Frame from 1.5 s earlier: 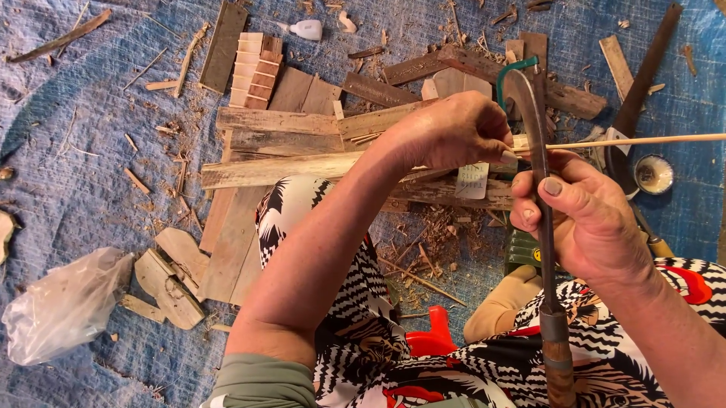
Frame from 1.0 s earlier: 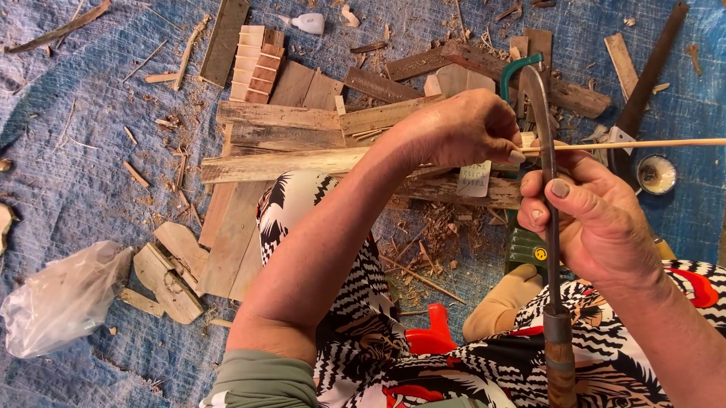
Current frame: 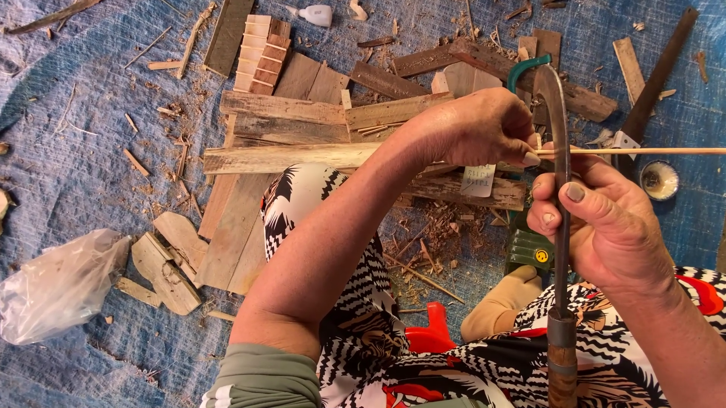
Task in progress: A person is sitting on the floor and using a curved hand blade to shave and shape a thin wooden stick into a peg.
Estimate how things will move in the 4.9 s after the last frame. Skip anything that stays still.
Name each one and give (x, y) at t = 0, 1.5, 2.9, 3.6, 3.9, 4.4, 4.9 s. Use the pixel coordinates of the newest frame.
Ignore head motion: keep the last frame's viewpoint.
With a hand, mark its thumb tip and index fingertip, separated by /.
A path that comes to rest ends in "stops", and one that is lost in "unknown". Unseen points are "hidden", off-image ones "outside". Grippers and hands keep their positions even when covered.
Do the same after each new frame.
curved hand blade with wooden handle: (561, 252) (585, 251) (619, 264) (598, 254) (607, 258) (609, 259) (604, 255)
thin wooden stick: (631, 151) (647, 150) (717, 162) (674, 159) (676, 160) (687, 163) (695, 154)
left hand: (524, 163)/(518, 159) (487, 176)/(497, 172) (571, 146)/(567, 141) (561, 173)/(565, 165) (572, 176)/(579, 166) (571, 187)/(567, 180) (578, 181)/(573, 167)
right hand: (571, 194)/(553, 151) (601, 190)/(587, 151) (632, 213)/(605, 161) (616, 203)/(595, 164) (634, 200)/(614, 160) (637, 198)/(609, 163) (635, 185)/(604, 157)

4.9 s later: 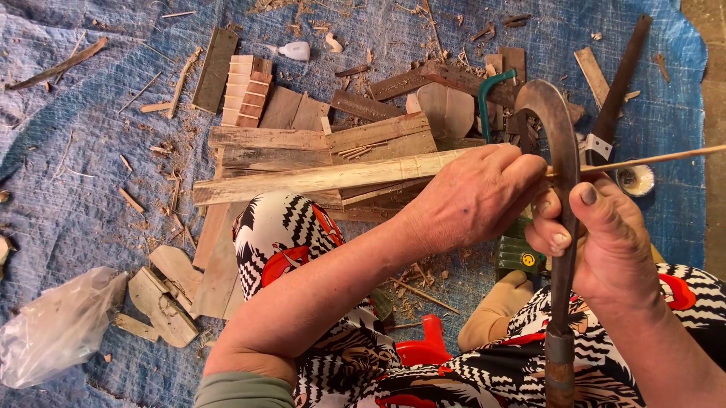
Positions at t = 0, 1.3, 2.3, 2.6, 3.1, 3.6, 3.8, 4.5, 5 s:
thin wooden stick: (635, 162) (629, 178) (630, 172) (625, 174) (627, 167) (624, 182) stops
left hand: (537, 193)/(531, 180) (535, 196)/(528, 191) (533, 187)/(520, 193) (533, 178)/(517, 197) (528, 193)/(527, 186) (533, 196)/(525, 194) (535, 184)/(521, 198) (527, 203)/(522, 194) (542, 193)/(522, 199)
right hand: (582, 195)/(556, 169) (588, 201)/(564, 186) (582, 193)/(562, 189) (577, 194)/(553, 181) (571, 191)/(556, 175) (593, 196)/(564, 175) (588, 197)/(559, 177) (577, 195)/(557, 179) (591, 196)/(564, 178)

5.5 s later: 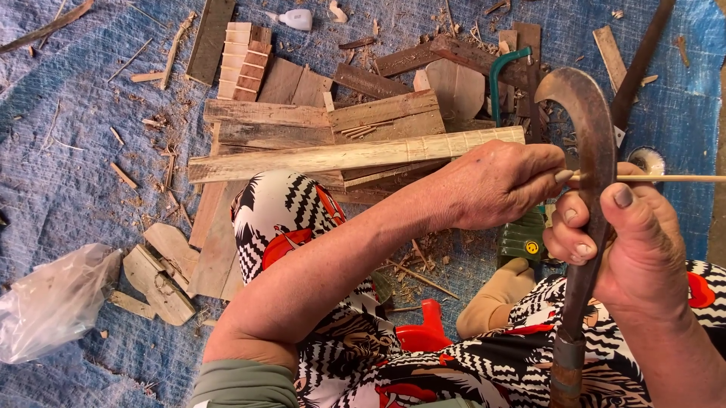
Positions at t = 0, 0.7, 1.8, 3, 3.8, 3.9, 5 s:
curved hand blade with wooden handle: (583, 265) (582, 270) (592, 274) (587, 272) (588, 279) (595, 284) (456, 277)
thin wooden stick: (647, 178) (651, 161) (652, 172) (651, 163) (653, 170) (639, 160) (579, 25)
left hand: (563, 182)/(539, 192) (552, 172)/(544, 193) (561, 174)/(559, 194) (562, 179)/(553, 191) (532, 184)/(524, 183) (520, 168)/(508, 175) (483, 50)/(480, 68)
right hand: (618, 193)/(592, 173) (613, 192)/(577, 170) (627, 210)/(579, 174) (622, 203)/(594, 170) (640, 191)/(563, 155) (649, 205)/(565, 159) (412, 229)/(426, 197)

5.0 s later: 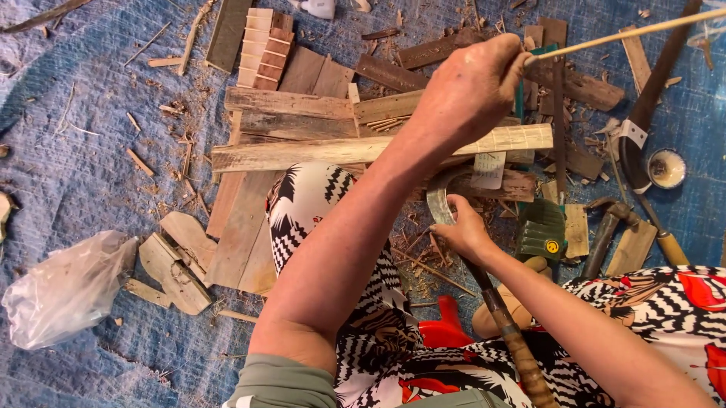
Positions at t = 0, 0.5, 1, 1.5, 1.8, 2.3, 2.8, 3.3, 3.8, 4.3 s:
thin wooden stick: (626, 34) (623, 79) (685, 145) (683, 149) (676, 153) (689, 148) (696, 159) (684, 179) (690, 164) (682, 168)
left hand: (526, 57)/(519, 74) (511, 77)/(509, 94) (541, 112)/(546, 99) (545, 108)/(537, 100) (546, 106)/(529, 103) (542, 106)/(536, 97) (542, 104)/(548, 91) (566, 99)/(573, 83) (560, 111)/(533, 113) (558, 110)/(532, 116)
right hand: (436, 230)/(449, 198) (492, 162)/(493, 158) (574, 120)/(570, 106) (568, 114)/(574, 111) (570, 117)/(569, 103) (574, 110)/(577, 104) (583, 126)/(577, 108) (588, 144)/(575, 129) (581, 122)/(579, 113) (582, 121)/(577, 120)

